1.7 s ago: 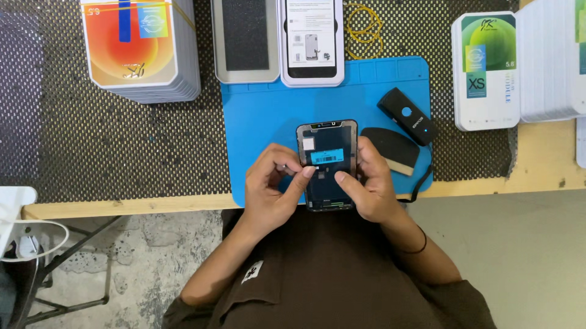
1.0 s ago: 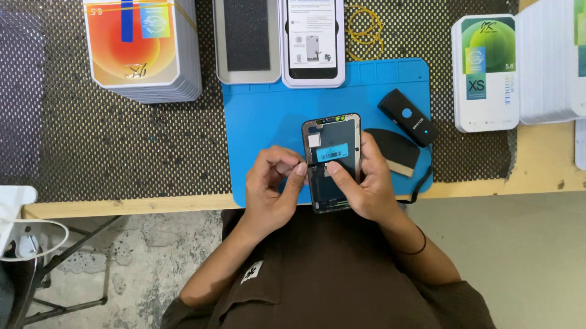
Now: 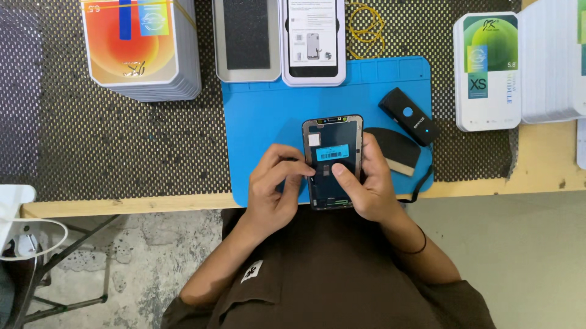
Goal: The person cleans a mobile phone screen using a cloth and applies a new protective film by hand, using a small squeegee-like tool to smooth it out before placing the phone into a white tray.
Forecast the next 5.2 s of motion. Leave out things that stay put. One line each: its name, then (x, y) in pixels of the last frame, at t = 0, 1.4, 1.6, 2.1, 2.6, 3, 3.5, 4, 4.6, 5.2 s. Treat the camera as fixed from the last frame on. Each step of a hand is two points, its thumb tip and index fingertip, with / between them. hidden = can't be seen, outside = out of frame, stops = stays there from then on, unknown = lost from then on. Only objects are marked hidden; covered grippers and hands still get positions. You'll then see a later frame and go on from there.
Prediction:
black phone screen assembly: (333, 163) (333, 165) (330, 165) (329, 165) (323, 165) (328, 162) (332, 161) (334, 162) (333, 165) (399, 231)
left hand: (298, 163)/(313, 175) (318, 170)/(321, 156) (317, 163)/(316, 159) (313, 162)/(314, 158) (335, 179)/(285, 133) (335, 187)/(321, 168) (302, 164)/(297, 158) (304, 166)/(302, 166) (305, 167)/(308, 162) (341, 226)/(346, 227)
right hand: (336, 164)/(337, 139) (332, 165)/(333, 133) (340, 166)/(332, 133) (333, 168)/(327, 133) (341, 164)/(328, 135) (346, 161)/(336, 130) (349, 159)/(341, 127) (353, 161)/(344, 129) (350, 162)/(344, 131) (419, 245)/(418, 249)

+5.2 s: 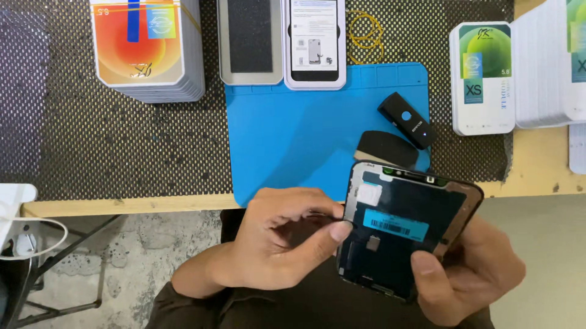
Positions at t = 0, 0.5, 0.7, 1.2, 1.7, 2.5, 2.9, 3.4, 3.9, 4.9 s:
black phone screen assembly: (401, 232) (400, 239) (398, 239) (350, 189) (332, 188) (343, 163) (331, 147) (316, 127) stops
clear protective film: hidden hidden hidden hidden hidden (344, 164) (338, 156) (360, 174) stops
left hand: (345, 226)/(350, 228) (340, 228)/(345, 222) (339, 229)/(344, 216) (304, 207)/(312, 172) (311, 178)/(323, 171) (313, 194)/(333, 172) (335, 201)/(320, 156) (325, 180)/(300, 132) (322, 183)/(299, 135) (331, 187)/(310, 140)
right hand: (420, 246)/(419, 250) (410, 256)/(414, 255) (409, 254)/(415, 250) (374, 191)/(378, 148) (380, 187)/(360, 144) (376, 124)/(382, 113) (346, 169)/(350, 169) (420, 151)/(417, 146) (412, 151)/(409, 149) (405, 152)/(400, 149)

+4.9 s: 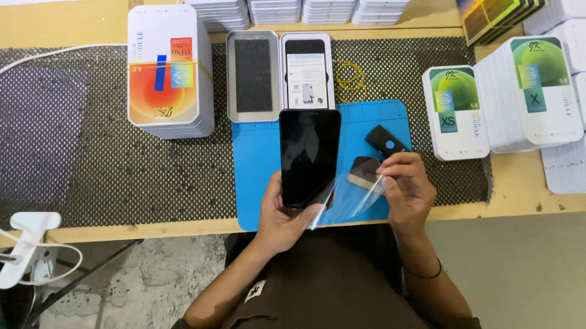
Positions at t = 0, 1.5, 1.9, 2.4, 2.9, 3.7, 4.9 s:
black phone screen assembly: (309, 159) (297, 143) (308, 146) (316, 152) (308, 154) (311, 173) (308, 176)
clear protective film: (346, 198) (297, 214) (316, 171) (322, 153) (325, 186) (313, 174) (312, 174)
black squeegee with beige edge: (366, 174) (366, 174) (366, 174) (366, 174) (366, 174) (372, 183) (320, 214)
left hand: (324, 208)/(304, 167) (296, 181)/(305, 160) (314, 194)/(299, 153) (318, 198)/(307, 157) (303, 191)/(304, 162) (295, 189)/(285, 165) (301, 136)/(298, 135)
right hand: (387, 175)/(383, 173) (288, 258)/(286, 252) (337, 145)/(331, 150) (344, 96)/(342, 101) (359, 187)/(352, 181) (367, 198)/(378, 167) (340, 229)/(319, 227)

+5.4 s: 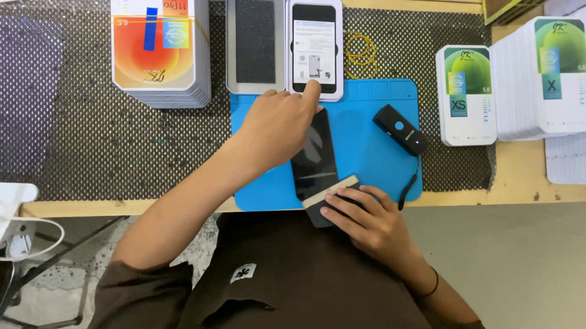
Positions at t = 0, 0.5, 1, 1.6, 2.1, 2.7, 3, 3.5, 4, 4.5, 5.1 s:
black phone screen assembly: (313, 155) (313, 155) (313, 155) (313, 155) (313, 155) (313, 155) (313, 155) (313, 155) (313, 155) (307, 150) (270, 148)
black squeegee with beige edge: (331, 201) (335, 201) (331, 200) (317, 181) (295, 130) (320, 162) (341, 178) (321, 185) (354, 174) (369, 167) (376, 168)
left hand: (300, 115)/(306, 107) (304, 112)/(310, 103) (301, 109)/(300, 105) (301, 103)/(298, 98) (278, 159)/(279, 136) (286, 163)/(290, 140) (289, 163)/(292, 140) (292, 162)/(295, 139) (301, 167)/(306, 144) (330, 158)/(313, 125) (244, 139)/(267, 132)
right hand: (342, 213)/(321, 209) (340, 211)/(320, 209) (342, 214)/(321, 210) (331, 186)/(309, 186) (310, 134)/(294, 131) (339, 156)/(318, 153) (353, 167)/(329, 160) (342, 170)/(307, 176) (367, 171)/(345, 156) (377, 163)/(366, 143) (396, 146)/(398, 131)

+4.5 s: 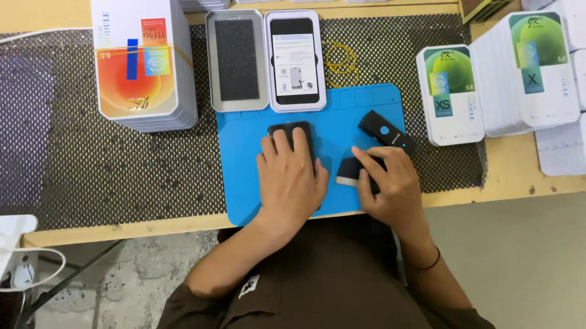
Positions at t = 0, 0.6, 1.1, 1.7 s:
black phone screen assembly: (295, 160) (257, 162) (285, 158) (282, 152)
black handheld barcode scanner: (386, 133) (386, 135) (387, 158) (349, 215)
left hand: (318, 166)/(298, 136) (229, 155)/(252, 147) (273, 165)/(277, 148) (258, 172)/(272, 143)
right hand: (364, 168)/(351, 149) (382, 149)/(383, 135) (382, 163)/(383, 147) (341, 219)/(342, 202)

